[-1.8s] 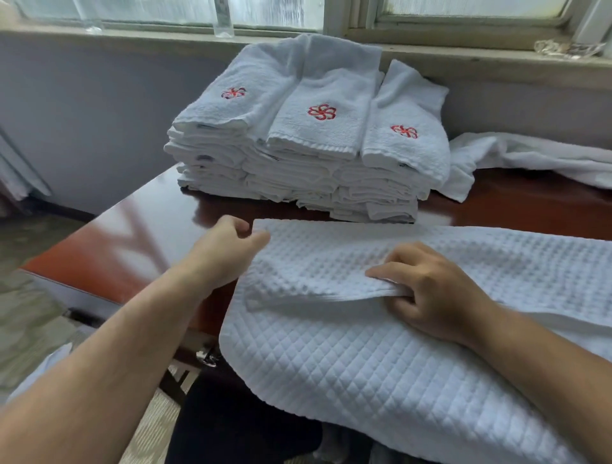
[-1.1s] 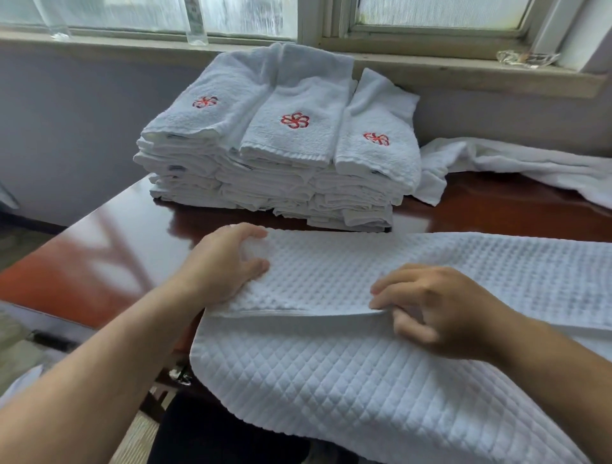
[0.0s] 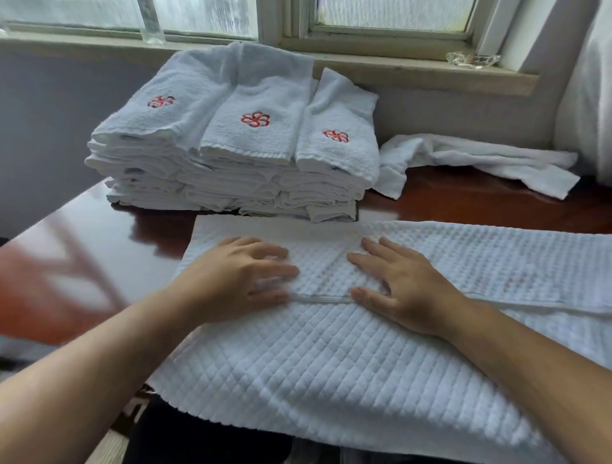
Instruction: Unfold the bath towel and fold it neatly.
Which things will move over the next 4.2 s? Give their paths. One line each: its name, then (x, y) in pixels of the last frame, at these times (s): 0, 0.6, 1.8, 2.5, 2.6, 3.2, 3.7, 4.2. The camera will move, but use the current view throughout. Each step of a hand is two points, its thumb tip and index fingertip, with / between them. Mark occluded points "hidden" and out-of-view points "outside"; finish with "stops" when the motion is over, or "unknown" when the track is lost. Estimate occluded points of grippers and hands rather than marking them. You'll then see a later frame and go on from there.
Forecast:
white waffle-textured bath towel: (459, 320) (438, 316) (394, 316) (409, 313) (408, 313) (418, 314) (376, 316) (381, 289)
left hand: (292, 295)/(300, 270) (254, 273)/(268, 255) (392, 290)/(391, 263) (497, 298)/(497, 296) (505, 303)/(504, 299) outside/(580, 379) (566, 408)/(554, 404) (492, 309)/(524, 297)
right hand: (352, 288)/(347, 249) (313, 281)/(316, 248) (481, 287)/(478, 285) outside outside outside/(611, 379) outside outside

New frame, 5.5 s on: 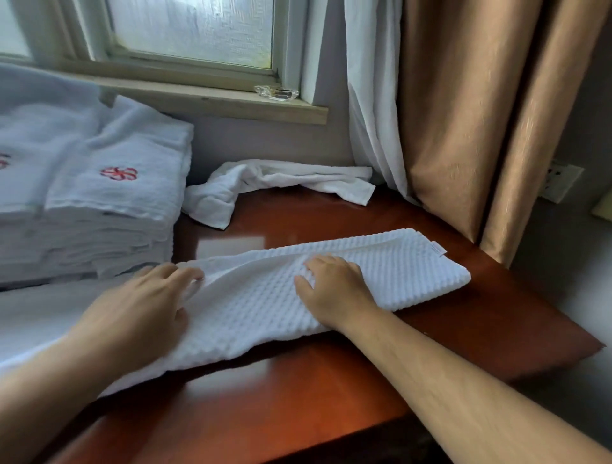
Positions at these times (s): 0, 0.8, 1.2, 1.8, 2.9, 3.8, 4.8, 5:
white waffle-textured bath towel: (201, 311) (213, 311) (207, 304) (204, 309) (213, 318) (314, 301) (353, 276) (350, 283)
left hand: (184, 306)/(207, 271) outside outside outside outside (303, 264)/(308, 255) (347, 261)/(357, 254) (349, 265)/(361, 261)
right hand: (300, 274)/(306, 279) (56, 362)/(64, 321) (72, 312)/(84, 298) (80, 310)/(78, 303) (88, 315)/(72, 316) (352, 244)/(312, 270) (413, 230)/(407, 234) (408, 238)/(408, 247)

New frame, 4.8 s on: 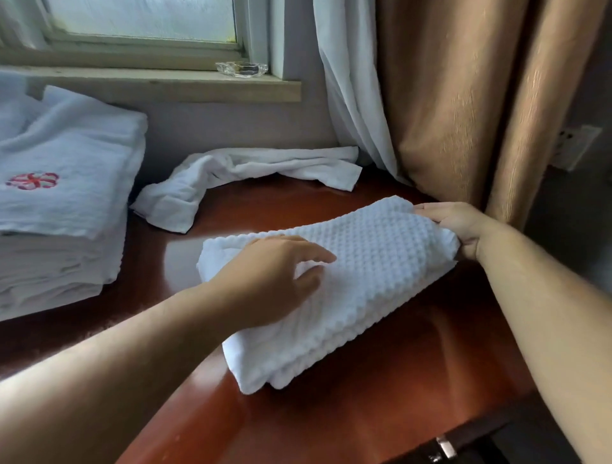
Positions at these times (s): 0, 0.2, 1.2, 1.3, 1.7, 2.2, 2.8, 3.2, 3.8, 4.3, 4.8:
white waffle-textured bath towel: (335, 277) (333, 284) (336, 287) (335, 285) (299, 313) (236, 333) (140, 376) outside outside outside outside
left hand: (322, 264)/(335, 254) (326, 268)/(341, 262) (325, 282)/(338, 270) (323, 282)/(336, 270) (257, 306)/(246, 248) (99, 334)/(85, 342) outside unknown
right hand: (405, 217)/(398, 222) (400, 227)/(400, 236) (349, 226)/(354, 217) (349, 226)/(354, 219) (300, 274)/(307, 247) (194, 302)/(222, 263) (100, 348)/(134, 281) outside outside outside outside

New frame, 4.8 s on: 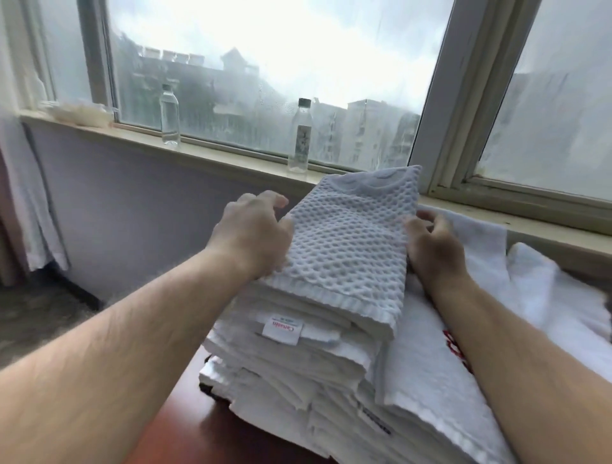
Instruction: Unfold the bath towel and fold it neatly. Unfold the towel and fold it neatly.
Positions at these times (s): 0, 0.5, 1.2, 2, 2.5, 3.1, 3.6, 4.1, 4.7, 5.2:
white waffle-textured bath towel: (339, 254) (335, 258) (415, 278) stops
left hand: (294, 210)/(288, 196) (362, 259)/(341, 222) (409, 352)/(380, 292) outside outside outside outside unknown
right hand: (409, 216)/(409, 215) (393, 229)/(399, 224) (452, 364)/(434, 362) outside outside outside outside unknown

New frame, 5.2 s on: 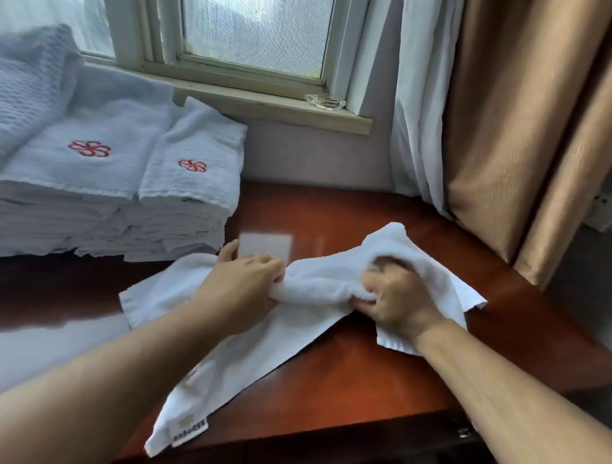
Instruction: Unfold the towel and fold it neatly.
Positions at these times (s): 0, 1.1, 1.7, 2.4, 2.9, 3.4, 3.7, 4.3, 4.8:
white towel with blue emblem: (301, 297) (283, 335) (271, 311) (296, 334) (247, 340) (246, 347) (245, 340) (250, 348) (251, 338)
left hand: (277, 289)/(273, 280) (275, 287)/(264, 301) (262, 209)/(250, 199) (327, 312)/(326, 292) (276, 279)/(244, 237) (292, 316)/(300, 282) (297, 326)/(305, 288) (281, 293)/(281, 273) (226, 276)/(219, 275)
right hand: (357, 285)/(377, 294) (335, 269)/(335, 276) (355, 210)/(339, 228) (328, 188)/(342, 210) (305, 279)/(315, 293) (354, 293)/(367, 297) (354, 224)/(356, 185) (318, 270)/(323, 279) (270, 257)/(265, 260)

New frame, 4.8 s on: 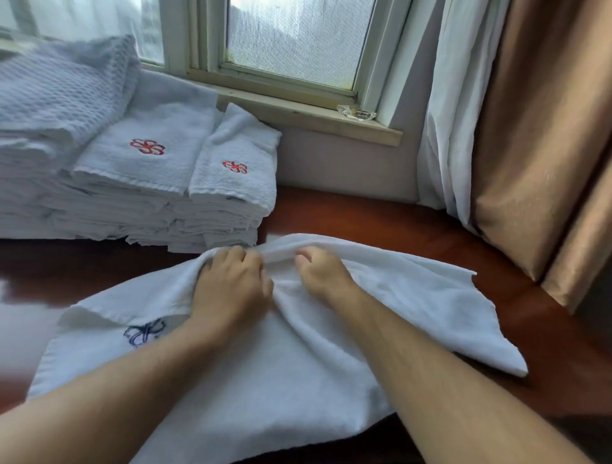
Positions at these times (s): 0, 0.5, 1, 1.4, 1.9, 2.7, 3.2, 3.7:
white towel with blue emblem: (273, 335) (287, 339) (265, 349) (252, 336) (213, 331) (220, 330) (222, 335) (217, 331)
left hand: (261, 271)/(253, 270) (240, 298)/(226, 250) (281, 291)/(275, 269) (320, 332)/(312, 281) (387, 374)/(388, 344) (353, 311)/(355, 328) (361, 351)/(356, 372) (377, 325)/(370, 304)
right hand: (300, 257)/(295, 260) (305, 279)/(318, 285) (322, 272)/(315, 269) (394, 294)/(394, 281) (422, 337)/(418, 330) (418, 352)/(417, 342) (434, 330)/(445, 341) (419, 301)/(421, 324)

